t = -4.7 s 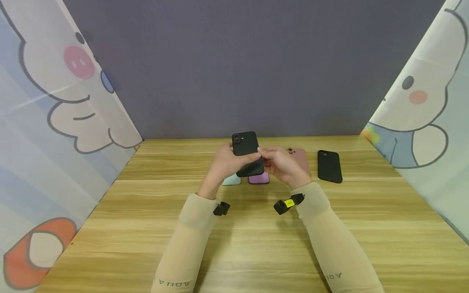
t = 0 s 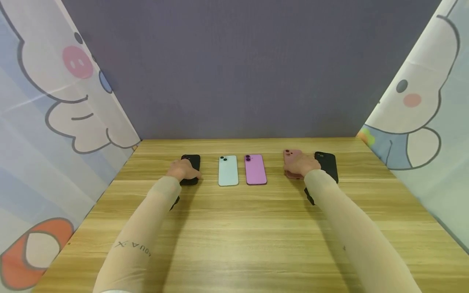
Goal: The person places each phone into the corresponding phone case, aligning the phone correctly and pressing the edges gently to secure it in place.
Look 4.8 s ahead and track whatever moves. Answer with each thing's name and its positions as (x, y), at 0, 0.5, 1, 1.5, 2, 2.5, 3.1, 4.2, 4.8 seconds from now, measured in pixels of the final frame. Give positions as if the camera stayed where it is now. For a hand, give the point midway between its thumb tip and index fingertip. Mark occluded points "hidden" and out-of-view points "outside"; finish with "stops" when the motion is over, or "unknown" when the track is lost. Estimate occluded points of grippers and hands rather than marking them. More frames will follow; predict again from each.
left hand: (191, 173) (190, 172) (188, 172) (189, 169) (206, 159) (227, 163) (246, 168) (261, 171) (259, 169)

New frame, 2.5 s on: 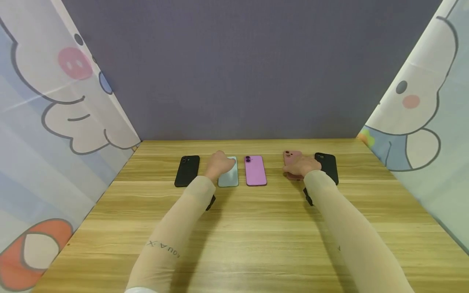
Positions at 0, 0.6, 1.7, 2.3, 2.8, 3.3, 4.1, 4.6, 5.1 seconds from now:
pink phone case: (295, 164) (295, 164) (295, 164) (295, 164) (295, 164) (294, 165) (291, 164) (285, 162) (277, 159)
left hand: (227, 164) (245, 169) (260, 172) (259, 170) (259, 171) (255, 171) (251, 167) (246, 165) (247, 164)
right hand: (294, 171) (294, 170) (293, 171) (294, 170) (293, 170) (294, 172) (294, 172) (287, 168) (278, 169)

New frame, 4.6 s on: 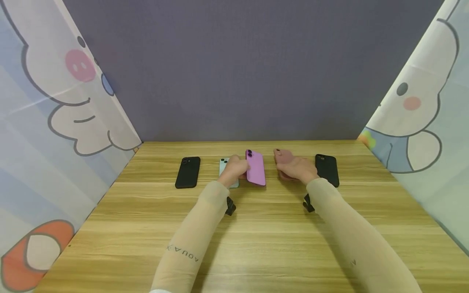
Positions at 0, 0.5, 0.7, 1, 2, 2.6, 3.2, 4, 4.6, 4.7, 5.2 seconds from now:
purple phone: (256, 168) (255, 165) (254, 165) (253, 164) (251, 160) (247, 163) (242, 161) hidden hidden hidden hidden
pink phone case: (285, 164) (277, 160) (276, 160) (272, 159) (262, 156) (256, 158) (254, 156) (252, 157) stops
left hand: (246, 166) (247, 165) (247, 165) (246, 165) (248, 162) (247, 162) (243, 159) stops
right hand: (287, 169) (278, 170) (276, 169) (273, 169) (264, 167) (257, 168) (261, 162) (258, 161) (258, 162) (257, 162) (262, 156)

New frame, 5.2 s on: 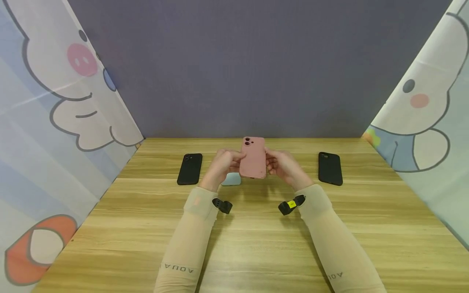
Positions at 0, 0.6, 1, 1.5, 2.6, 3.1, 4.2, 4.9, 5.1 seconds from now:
pink phone case: (253, 157) (256, 163) (257, 163) (257, 166) (247, 151) (249, 152) (242, 150) (246, 149) (247, 149)
left hand: (246, 156) (251, 159) (252, 160) (253, 162) (240, 151) (241, 150) (231, 144) (230, 141) (227, 140)
right hand: (265, 153) (268, 151) (271, 152) (271, 152) (257, 162) (259, 165) (255, 162) (258, 161) (261, 160)

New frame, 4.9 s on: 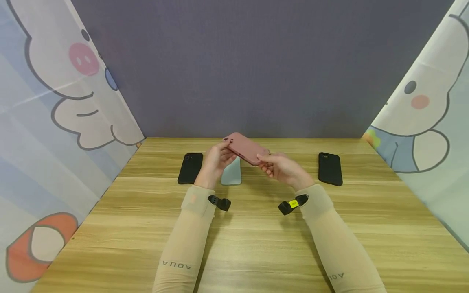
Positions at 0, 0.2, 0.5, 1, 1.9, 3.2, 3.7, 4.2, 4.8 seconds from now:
left hand: (230, 141) (228, 140) (227, 140) (228, 141) (229, 141) (232, 144) (234, 144) (235, 148) (235, 151)
right hand: (259, 161) (262, 159) (265, 154) (264, 153) (271, 149) stops

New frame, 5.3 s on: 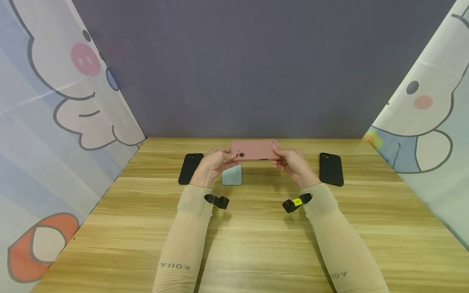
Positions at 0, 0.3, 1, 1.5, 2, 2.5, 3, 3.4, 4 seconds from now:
left hand: (236, 152) (232, 150) (236, 146) (240, 144) (243, 144) (248, 148) (250, 153) stops
right hand: (272, 151) (272, 151) (277, 147) (278, 145) (274, 151) (264, 153) (267, 153) (265, 155) (265, 159)

